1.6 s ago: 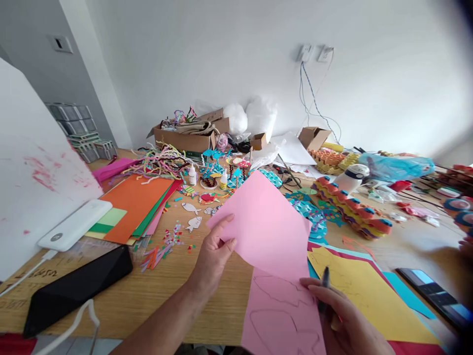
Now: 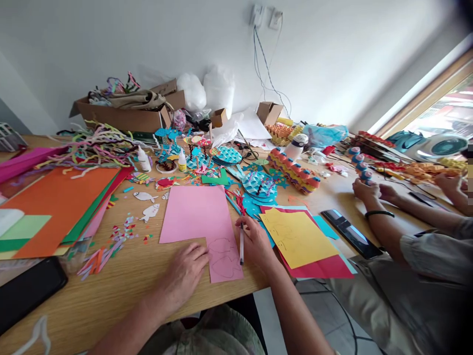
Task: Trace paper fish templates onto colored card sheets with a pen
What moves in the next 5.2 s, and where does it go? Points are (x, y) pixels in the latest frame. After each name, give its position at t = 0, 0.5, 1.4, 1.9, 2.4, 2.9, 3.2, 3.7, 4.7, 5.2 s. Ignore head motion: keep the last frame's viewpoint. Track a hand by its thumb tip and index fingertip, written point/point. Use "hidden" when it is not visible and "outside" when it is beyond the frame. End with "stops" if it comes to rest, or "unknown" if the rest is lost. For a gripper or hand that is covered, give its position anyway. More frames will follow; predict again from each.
black and clear pen: (242, 242) (242, 262) stops
right hand: (240, 230)/(236, 228) (227, 250)/(226, 252) (225, 253)/(221, 252) (225, 254)/(222, 253) (227, 253)/(225, 255) (225, 252)/(222, 253) (229, 257)/(226, 259) (228, 255)/(226, 258) stops

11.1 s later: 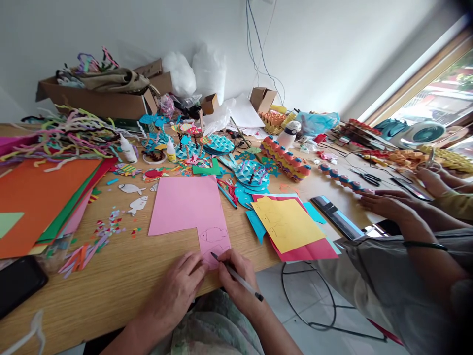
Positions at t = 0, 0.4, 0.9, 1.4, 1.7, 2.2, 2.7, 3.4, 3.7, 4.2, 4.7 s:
right hand: (222, 264)/(218, 265) (221, 265)/(217, 265) (220, 265)/(217, 265) (224, 273)/(220, 276) (221, 265)/(218, 267) (220, 264)/(218, 267) (223, 270)/(221, 274) (220, 264)/(218, 266) (222, 269)/(221, 274) (220, 262)/(218, 263) (223, 270)/(220, 274)

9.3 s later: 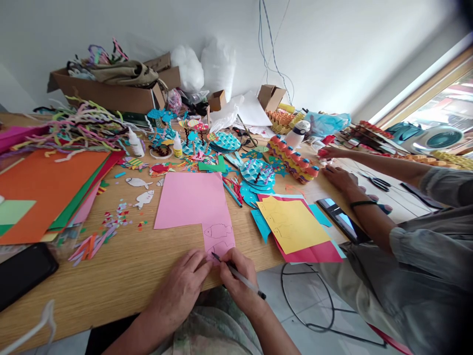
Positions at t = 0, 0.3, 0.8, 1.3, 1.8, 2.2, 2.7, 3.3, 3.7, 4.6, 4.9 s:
right hand: (223, 264)/(222, 268) (224, 264)/(223, 268) (224, 263)/(223, 267) (224, 263)/(223, 267) (224, 263)/(222, 266) (228, 262)/(227, 265) (221, 263)/(218, 266) (224, 257)/(221, 257) (223, 263)/(221, 264) stops

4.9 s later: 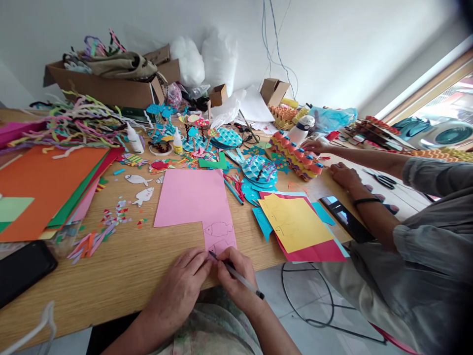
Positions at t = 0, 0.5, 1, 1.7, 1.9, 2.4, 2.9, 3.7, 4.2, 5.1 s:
black and clear pen: (236, 275) (236, 276) (237, 275) (237, 274) (235, 275) (237, 275) (247, 270) (247, 244) (245, 239) (242, 211)
left hand: (197, 271)/(214, 262) (197, 272)/(213, 262) (197, 271)/(214, 261) (196, 273)/(214, 261) (196, 272)/(214, 262) (196, 273)/(214, 261) (194, 273)/(216, 261) (187, 254)/(190, 236) (185, 243)/(187, 227) (171, 216)/(176, 214)
right hand: (221, 262)/(218, 265) (221, 262)/(219, 265) (221, 263)/(220, 266) (221, 263)/(220, 265) (221, 262)/(219, 265) (220, 262)/(219, 265) (231, 254)/(228, 257) (236, 236)/(239, 224) (235, 233)/(237, 219) (237, 206)/(233, 188)

